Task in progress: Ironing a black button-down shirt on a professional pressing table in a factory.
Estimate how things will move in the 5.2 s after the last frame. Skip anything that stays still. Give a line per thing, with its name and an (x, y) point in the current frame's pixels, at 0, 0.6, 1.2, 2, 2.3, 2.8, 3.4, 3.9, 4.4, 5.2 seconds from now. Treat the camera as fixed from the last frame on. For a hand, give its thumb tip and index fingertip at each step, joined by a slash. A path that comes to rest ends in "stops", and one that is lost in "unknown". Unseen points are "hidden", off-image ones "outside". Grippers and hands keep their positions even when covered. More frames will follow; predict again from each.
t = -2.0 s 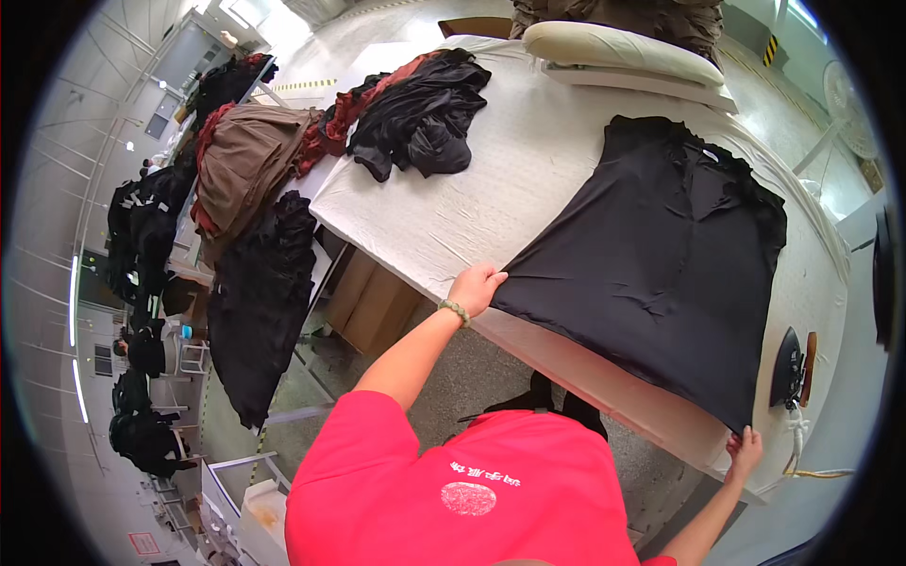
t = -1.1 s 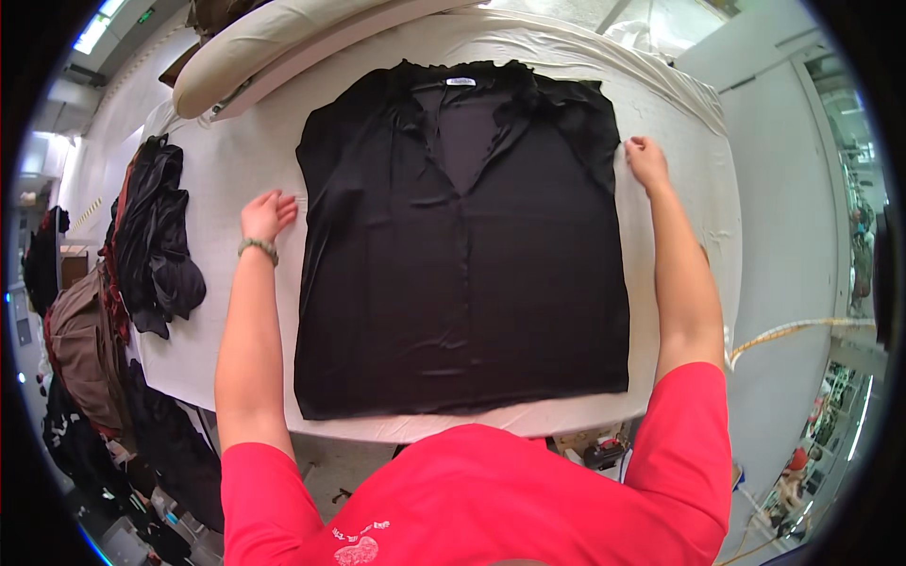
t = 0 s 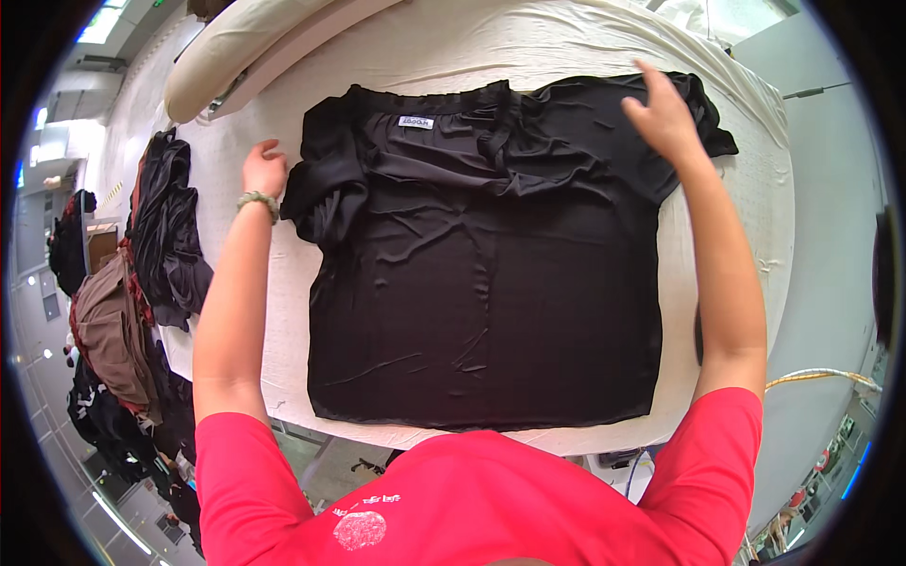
black button-down shirt: (484, 255) (484, 255) (495, 236) (498, 239) (501, 230) (499, 253) (489, 297) (489, 295) (490, 310) (494, 298)
left hand: (291, 154)/(277, 143) (271, 138)/(249, 123) (389, 55)/(372, 41) (419, 81)/(410, 68) (422, 63)/(410, 53) (408, 286)/(407, 248) (329, 366)/(317, 360) (329, 357)/(327, 359) (325, 369)/(319, 372) (472, 418)/(477, 401)
right hand: (627, 96)/(638, 59) (633, 71)/(652, 66) (587, 54)/(595, 45) (567, 87)/(576, 69) (566, 68)/(578, 46) (545, 289)/(559, 249) (500, 394)/(498, 386) (496, 394)/(497, 395) (493, 409)/(494, 413) (644, 389)/(642, 397)

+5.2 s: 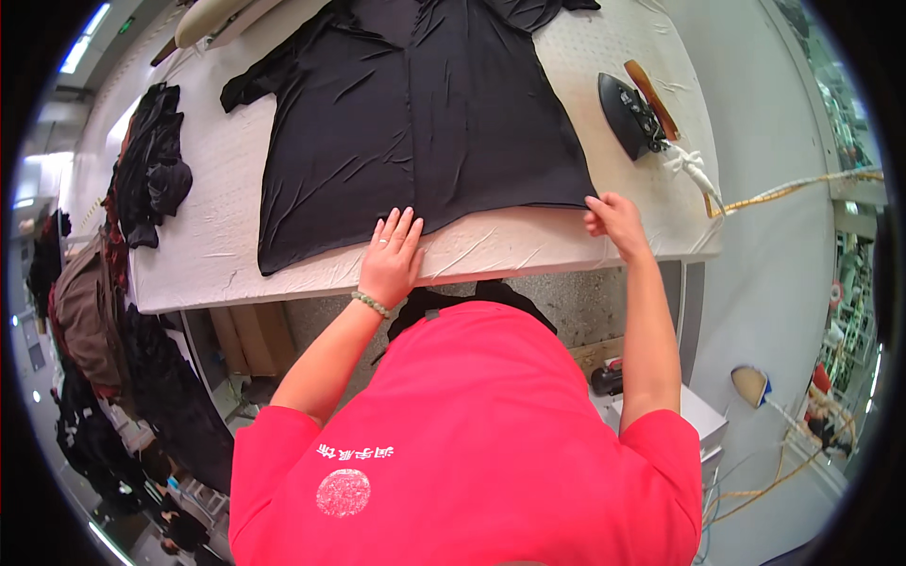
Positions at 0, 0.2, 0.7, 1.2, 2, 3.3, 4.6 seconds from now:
black button-down shirt: (413, 106) (414, 114) (417, 118) (415, 118) (412, 89) (411, 127) (404, 122)
left hand: (418, 250)/(418, 221) (417, 252)/(418, 222) (413, 251)/(418, 219) (418, 203)/(410, 176) (348, 25)/(349, 10) (407, 44)/(394, 43) (382, 211)/(382, 197)
right hand: (589, 196)/(592, 210) (590, 212)/(594, 223) (586, 217)/(591, 227) (519, 193)/(526, 151) (439, 22)/outside (436, 234)/(427, 240) (442, 256)/(450, 259)

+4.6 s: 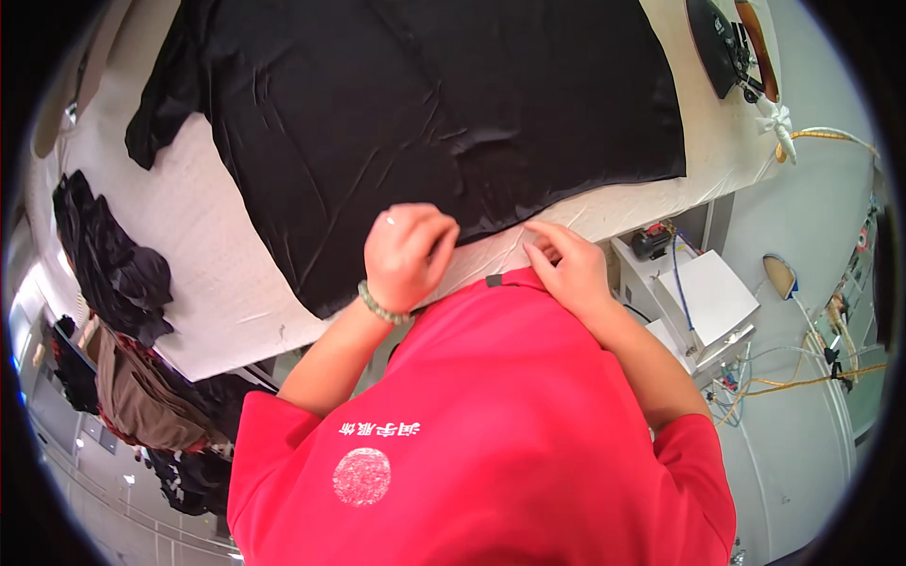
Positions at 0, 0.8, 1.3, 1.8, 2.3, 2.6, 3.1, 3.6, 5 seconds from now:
black button-down shirt: (432, 85) (437, 88) (432, 70) (445, 69) (458, 81) (459, 83) (455, 101) (434, 90) (425, 32)
left hand: (446, 223)/(444, 212) (490, 234)/(486, 236) (509, 183)/(487, 145) (518, 190)/(488, 141) (556, 186)/(557, 184) (554, 190)/(554, 189) (438, 221)/(415, 207) (266, 280)/(275, 289) outside
right hand: (527, 245)/(533, 240) (527, 221)/(520, 212) (658, 152)/(665, 162) (663, 157)/(672, 160) (606, 172)/(603, 167) (609, 177)/(607, 174) (608, 160)/(615, 146) (447, 202)/(423, 166) outside

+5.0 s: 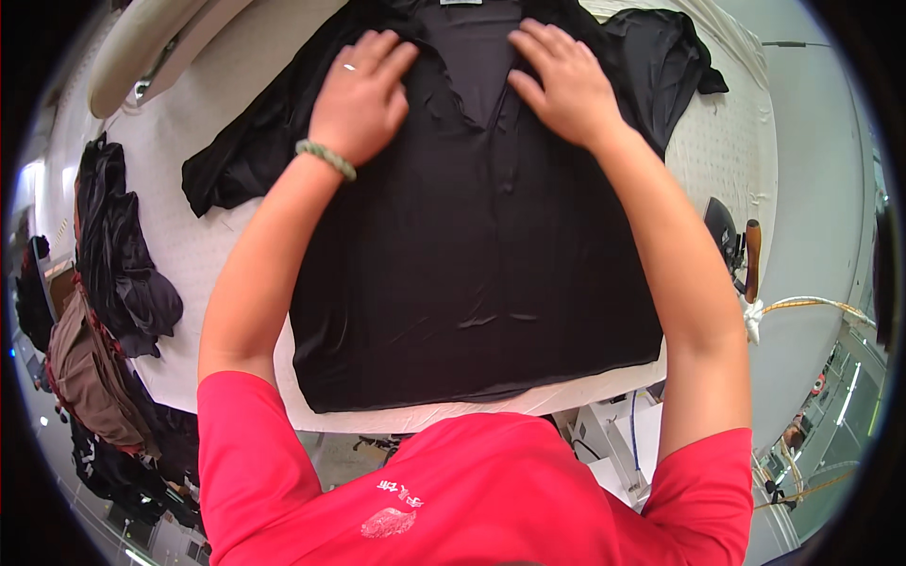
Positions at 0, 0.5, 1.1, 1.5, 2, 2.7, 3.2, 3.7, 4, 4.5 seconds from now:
steam iron with wooden handle: (732, 243) (732, 243) (732, 243) (732, 243) (732, 243) (715, 247) (657, 225) (479, 110) (489, 138) (522, 163)
left hand: (403, 97)/(426, 67) (407, 28)/(415, 8) (467, 36)/(474, 22) (434, 201)/(440, 158) (468, 192)/(467, 144) (436, 34)/(441, 15) (437, 28)/(428, 13) (449, 23)/(440, 13) (445, 20)/(434, 13) (510, 23)/(494, 11)
right hand: (516, 80)/(519, 35) (509, 24)/outside (453, 405)/(437, 378) (555, 225)/(556, 184) (571, 183)/(608, 149) (725, 249)/(740, 248) (690, 227)/(683, 232) (474, 73)/(508, 99) (491, 109)/(520, 132) (539, 136)/(550, 160)

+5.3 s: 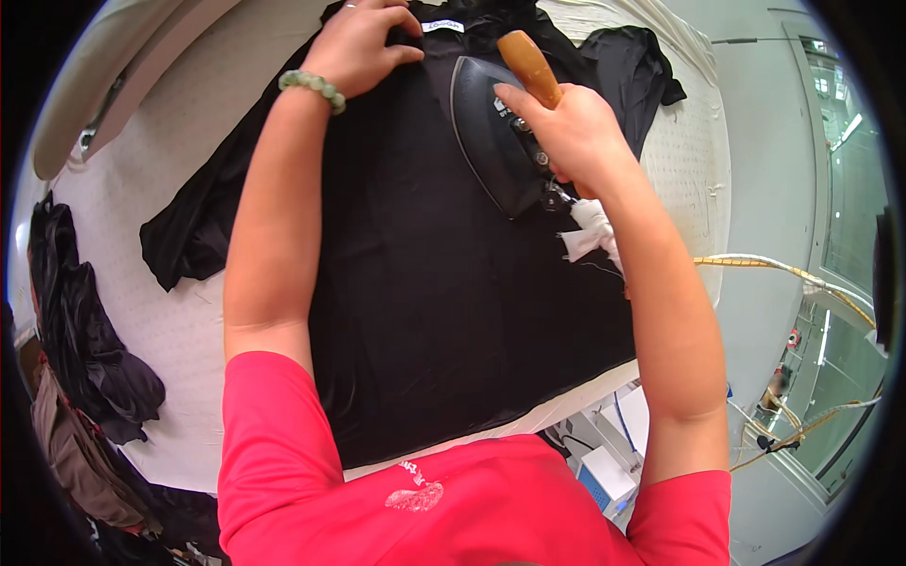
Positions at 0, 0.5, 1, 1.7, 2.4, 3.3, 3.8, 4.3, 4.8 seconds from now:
black button-down shirt: (460, 233) (466, 236) (462, 234) (455, 224) (455, 224) (443, 249) (437, 281) (452, 265) (452, 265)
steam iron with wooden handle: (505, 132) (483, 131) (481, 120) (502, 272) (513, 347) (442, 415) (460, 353) (597, 338) (662, 275)
left hand: (416, 46)/(413, 29) (424, 51)/(414, 41) (427, 46)/(417, 38) (426, 58)/(420, 33) (362, 361)/(355, 334) (305, 426)/(300, 431) (308, 442)/(310, 445) (489, 399)/(466, 378) (501, 413)/(498, 395)
right hand: (503, 96)/(538, 128) (506, 112)/(526, 103) (499, 95)/(518, 88) (522, 289)/(535, 255) (517, 349)/(529, 322) (445, 414)/(457, 391) (474, 354)/(486, 329) (600, 344)/(619, 311) (664, 317)/(673, 301)

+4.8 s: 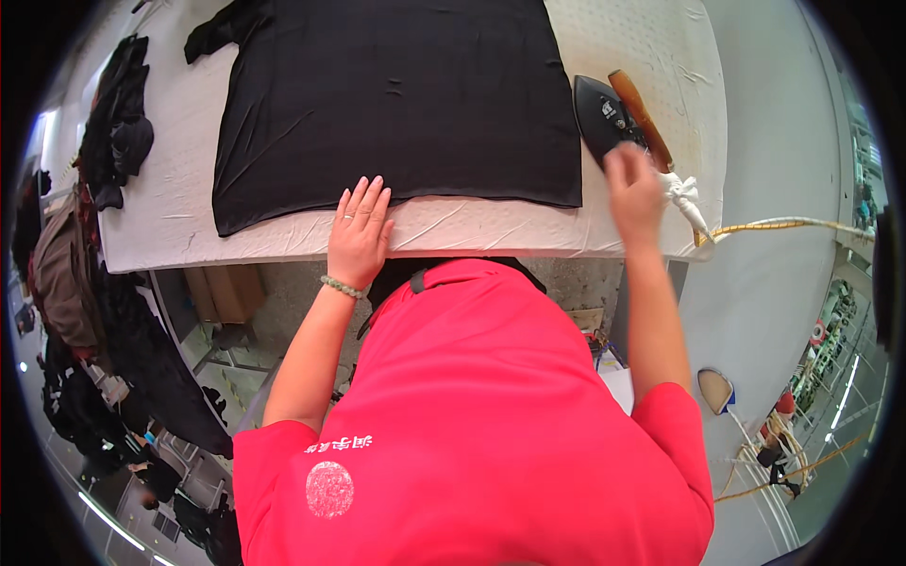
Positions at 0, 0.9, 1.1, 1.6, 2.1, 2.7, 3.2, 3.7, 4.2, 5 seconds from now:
black button-down shirt: (396, 78) (385, 74) (385, 69) (388, 68) (392, 87) (401, 93) (392, 102) (390, 107) (380, 116) (345, 116)
steam iron with wooden handle: (619, 123) (619, 123) (619, 123) (619, 123) (619, 123) (605, 127) (565, 213) (497, 206) (445, 208) (471, 212)
left hand: (393, 226)/(387, 191) (370, 186)/(376, 189) (377, 185)/(378, 193) (376, 182)/(384, 195) (371, 177)/(364, 190) (380, 185)/(372, 200) (381, 191)/(377, 204) (378, 191)/(375, 207) (359, 204)/(358, 222) (225, 181)/(218, 193)

